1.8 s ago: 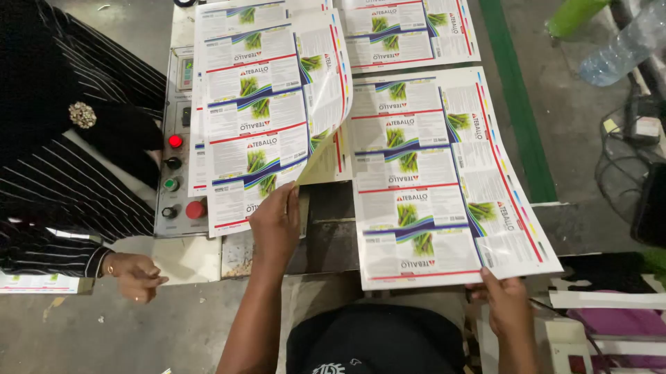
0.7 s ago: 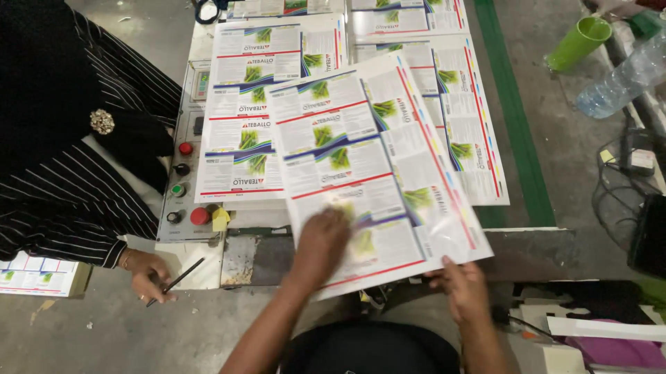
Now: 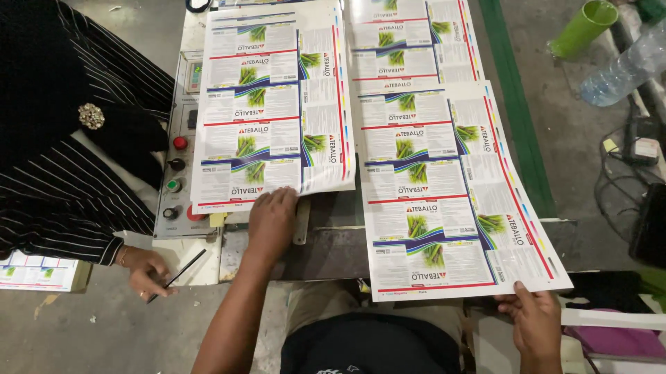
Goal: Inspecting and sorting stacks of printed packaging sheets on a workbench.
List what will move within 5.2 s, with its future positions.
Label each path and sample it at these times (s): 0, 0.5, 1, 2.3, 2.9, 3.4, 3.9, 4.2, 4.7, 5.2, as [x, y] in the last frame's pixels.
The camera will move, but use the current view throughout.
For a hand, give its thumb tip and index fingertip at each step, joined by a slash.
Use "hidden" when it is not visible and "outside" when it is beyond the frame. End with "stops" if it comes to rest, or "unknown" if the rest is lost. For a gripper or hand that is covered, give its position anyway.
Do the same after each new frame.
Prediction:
printed packaging sheet: [453, 187] [454, 188] [447, 189] [406, 44] stops
printed packaging sheet: [276, 109] [279, 119] [281, 119] [332, 172] [436, 185] [457, 187] [444, 185] [441, 178] [401, 92] [401, 92]
printed packaging sheet: hidden hidden hidden [256, 64] [256, 64] [267, 113] [279, 129] [277, 138] [310, 211] [347, 263]
left hand: [289, 206]/[292, 191] [296, 194]/[294, 193] [296, 193]/[293, 190] [367, 244]/[363, 225] [307, 212]/[298, 191] [289, 178]/[285, 173] [295, 199]/[291, 195] [303, 208]/[300, 204] [366, 276]/[365, 268] [389, 326]/[391, 309]
right hand: [519, 284]/[514, 278] [517, 288]/[512, 281] [512, 292]/[508, 288] [422, 247]/[417, 244] [504, 278]/[500, 272] [513, 288]/[508, 282] [501, 290]/[497, 284] [487, 263]/[485, 256] [449, 282]/[445, 269] [427, 295]/[422, 286]

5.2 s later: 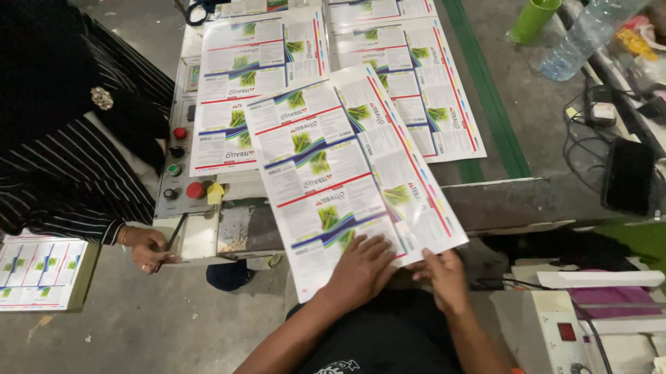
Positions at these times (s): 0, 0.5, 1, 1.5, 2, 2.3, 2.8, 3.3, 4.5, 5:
printed packaging sheet: [349, 182] [429, 172] [433, 164] [424, 153] [420, 124] [382, 13] stops
printed packaging sheet: [255, 83] [255, 83] [262, 94] [262, 107] [268, 98] [276, 100] [336, 150] [417, 159] [427, 141] [410, 108]
printed packaging sheet: hidden hidden hidden hidden hidden [253, 57] [253, 57] [253, 57] [266, 74] [261, 76]
left hand: [391, 269]/[392, 254] [312, 177]/[288, 146] [280, 167]/[281, 160] [274, 172]/[272, 167] [284, 174]/[283, 168] [302, 186]/[299, 177] [383, 251]/[381, 238] [311, 184]/[293, 159] [281, 162]/[281, 165] [283, 163]/[280, 165]
right hand: [425, 252]/[420, 247] [511, 246]/[511, 235] [521, 255]/[518, 247] [503, 252]/[501, 247] [491, 217]/[488, 213] [487, 209]/[489, 202] [399, 236]/[397, 224] [495, 230]/[498, 218] [507, 246]/[508, 238] [484, 207]/[484, 199]

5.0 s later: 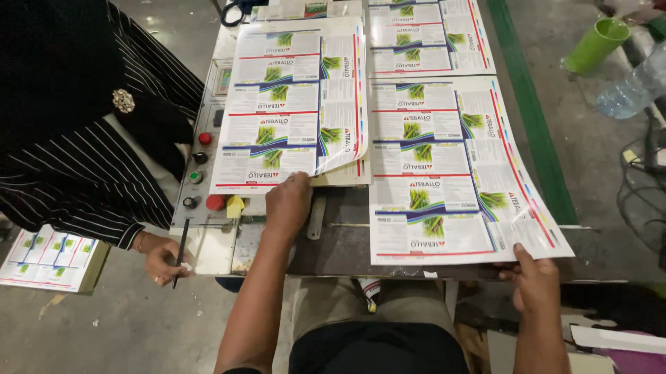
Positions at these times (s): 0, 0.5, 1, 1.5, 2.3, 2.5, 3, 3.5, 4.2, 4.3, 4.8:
printed packaging sheet: [458, 166] [446, 66] [446, 66] [446, 66] [446, 66] [446, 66] [446, 66] [446, 66] [446, 66] [446, 66] hidden
printed packaging sheet: [293, 104] [296, 145] [374, 231] [474, 220] [477, 222] [470, 204] [460, 169] [440, 68] stops
printed packaging sheet: hidden [278, 113] [278, 113] [278, 113] [299, 114] [296, 111] [294, 111] [324, 176] [433, 222] [453, 222] [491, 230]
left hand: [307, 181]/[304, 183] [327, 204]/[333, 195] [398, 291]/[395, 269] [331, 205]/[312, 172] [309, 180]/[307, 174] [310, 179]/[307, 173] [309, 180]/[306, 175] [365, 231]/[364, 225] [328, 194]/[324, 177] [326, 191]/[309, 168] [305, 184]/[304, 178]
right hand: [518, 248]/[519, 239] [475, 278]/[471, 263] [445, 271]/[445, 257] [543, 294]/[545, 280] [541, 308]/[545, 295] [532, 293]/[532, 285] [526, 257]/[532, 242] [448, 273]/[445, 257] [521, 284]/[522, 270] [541, 292]/[542, 278] [569, 316]/[569, 300]

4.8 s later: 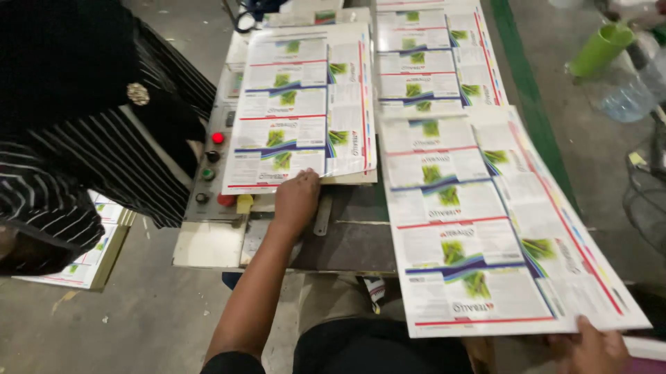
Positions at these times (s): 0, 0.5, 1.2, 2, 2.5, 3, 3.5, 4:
printed packaging sheet: [489, 218] [478, 206] [382, 47] stops
printed packaging sheet: [302, 104] [304, 97] [295, 104] hidden hidden [480, 208] [462, 204] [453, 158]
printed packaging sheet: hidden hidden hidden [253, 86] [253, 86] [281, 102] [286, 105] [280, 103]
left hand: [313, 180]/[312, 175] [311, 175]/[312, 174] [309, 177]/[307, 178] [308, 36]/[269, 7] [312, 119]/[307, 111] [310, 171]/[309, 173] stops
right hand: [568, 316]/[568, 301] [554, 318]/[555, 302] [526, 261]/[529, 246] unknown

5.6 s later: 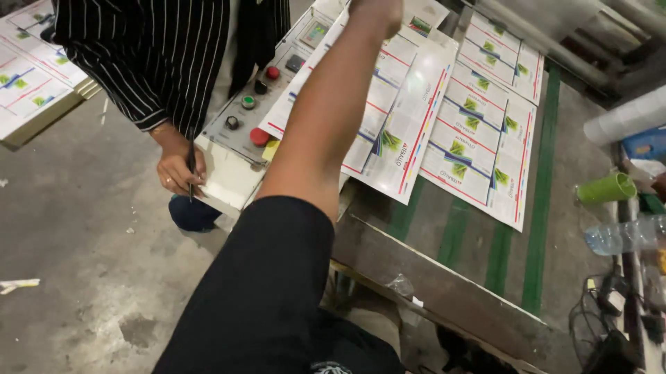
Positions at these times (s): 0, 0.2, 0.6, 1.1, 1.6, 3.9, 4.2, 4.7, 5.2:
printed packaging sheet: [380, 109] [380, 109] [438, 91] [488, 200] [517, 243] outside stops
printed packaging sheet: hidden hidden hidden [365, 82] [374, 107] hidden [479, 268] [486, 214] [521, 127]
printed packaging sheet: hidden hidden hidden hidden hidden [371, 100] [376, 106] [379, 103] [388, 116]
left hand: [395, 33]/[392, 14] [382, 121]/[384, 117] [354, 175]/[355, 170] [377, 248]/[381, 228] [313, 173]/[321, 161] [331, 169]/[333, 169] [333, 170]/[333, 171] [331, 170]/[334, 169] [356, 191]/[365, 182]

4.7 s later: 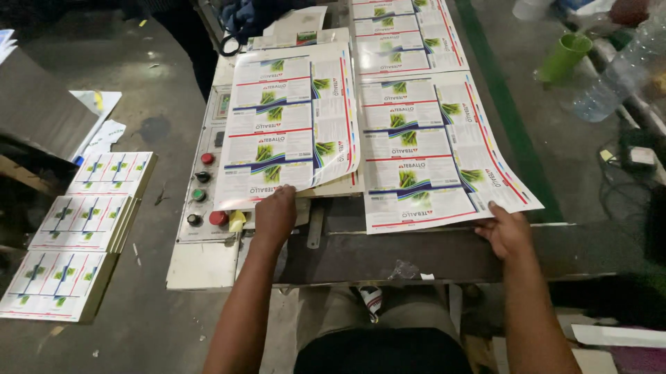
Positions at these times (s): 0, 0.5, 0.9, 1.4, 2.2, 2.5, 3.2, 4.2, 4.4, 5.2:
printed packaging sheet: [437, 151] [410, 62] [410, 62] [410, 62] [410, 62] [410, 62] [410, 62] [410, 62] [410, 62] hidden
printed packaging sheet: [289, 119] [294, 130] [360, 188] [472, 199] [459, 202] [447, 184] [413, 68] stops
printed packaging sheet: hidden hidden [251, 124] [251, 124] [296, 119] [299, 118] [294, 166] [462, 194] [469, 204] [461, 196]
printed packaging sheet: hidden hidden hidden hidden hidden hidden [270, 71] [270, 71] [288, 130] [302, 156]
left hand: [286, 199]/[289, 197] [306, 207]/[308, 196] [380, 285]/[382, 265] [310, 205]/[291, 176] [290, 198]/[290, 199] [290, 200]/[290, 199] [335, 234]/[338, 215] [296, 207]/[285, 185] [283, 199]/[286, 191] [278, 230]/[276, 222]
right hand: [492, 208]/[491, 202] [442, 254]/[436, 243] [415, 261]/[413, 251] [536, 279]/[538, 261] [520, 291]/[516, 283] [494, 257]/[490, 252] [444, 264]/[438, 252] [519, 279]/[518, 266] [528, 292]/[527, 278] [504, 287]/[501, 279]

